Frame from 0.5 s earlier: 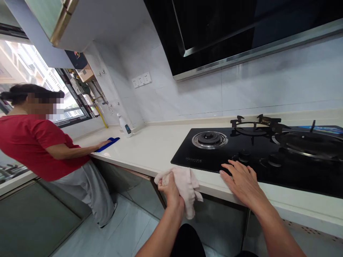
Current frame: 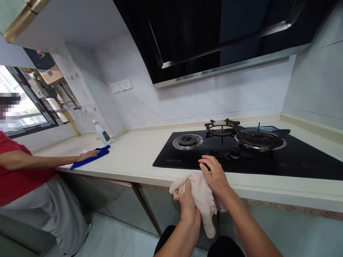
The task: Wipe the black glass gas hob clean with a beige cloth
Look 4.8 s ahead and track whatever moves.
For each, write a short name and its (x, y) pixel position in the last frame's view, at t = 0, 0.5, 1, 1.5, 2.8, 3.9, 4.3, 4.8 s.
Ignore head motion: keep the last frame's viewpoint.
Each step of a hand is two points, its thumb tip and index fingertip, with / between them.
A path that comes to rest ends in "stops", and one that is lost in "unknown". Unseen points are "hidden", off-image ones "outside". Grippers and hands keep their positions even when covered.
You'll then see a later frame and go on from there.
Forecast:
beige cloth: (199, 194) (194, 188) (190, 186) (287, 202) (186, 165) (194, 167) (195, 168) (196, 170)
left hand: (187, 181)/(180, 183) (178, 186)/(185, 183) (160, 178)/(160, 173) (165, 177)/(165, 172) (164, 181)/(165, 175) (190, 163)/(189, 152) stops
right hand: (201, 166)/(198, 164) (187, 199)/(183, 184) (189, 187)/(181, 178) (294, 206)/(291, 184) (189, 161)/(193, 151) (301, 180)/(299, 184) outside unknown

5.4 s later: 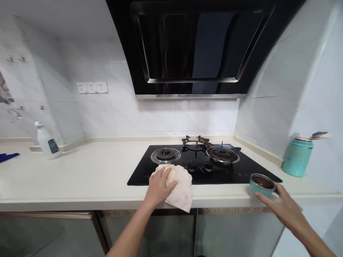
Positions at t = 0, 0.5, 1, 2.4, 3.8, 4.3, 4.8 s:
teal thermos cup lid: (262, 186) (221, 246) (244, 215) hidden (271, 165) stops
right hand: (258, 190)/(265, 184) (221, 255)/(221, 223) (239, 226)/(243, 201) unknown

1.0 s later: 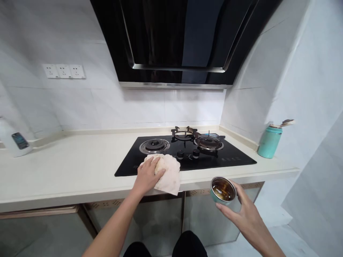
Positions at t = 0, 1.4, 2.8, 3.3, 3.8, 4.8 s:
teal thermos cup lid: (223, 192) hidden (248, 150) stops
teal thermos bottle: (270, 141) (270, 141) (270, 141) hidden hidden (277, 146)

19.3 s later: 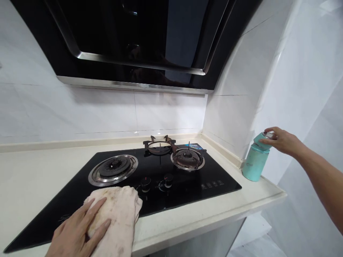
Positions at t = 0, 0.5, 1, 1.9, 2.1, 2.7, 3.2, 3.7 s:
beige cloth: (116, 216) (115, 227) (107, 227) (217, 180) (201, 199) (205, 207) (208, 214) outside
left hand: (102, 222)/(104, 200) (104, 222)/(104, 200) (60, 219)/(68, 205) (97, 219)/(100, 211) (99, 220)/(101, 212) (100, 219)/(102, 211) (103, 221)/(105, 212) outside/(53, 234)
right hand: (259, 141)/(265, 134) (248, 136)/(254, 133) outside/(82, 226) (212, 173)/(214, 170) (197, 194)/(197, 190) unknown

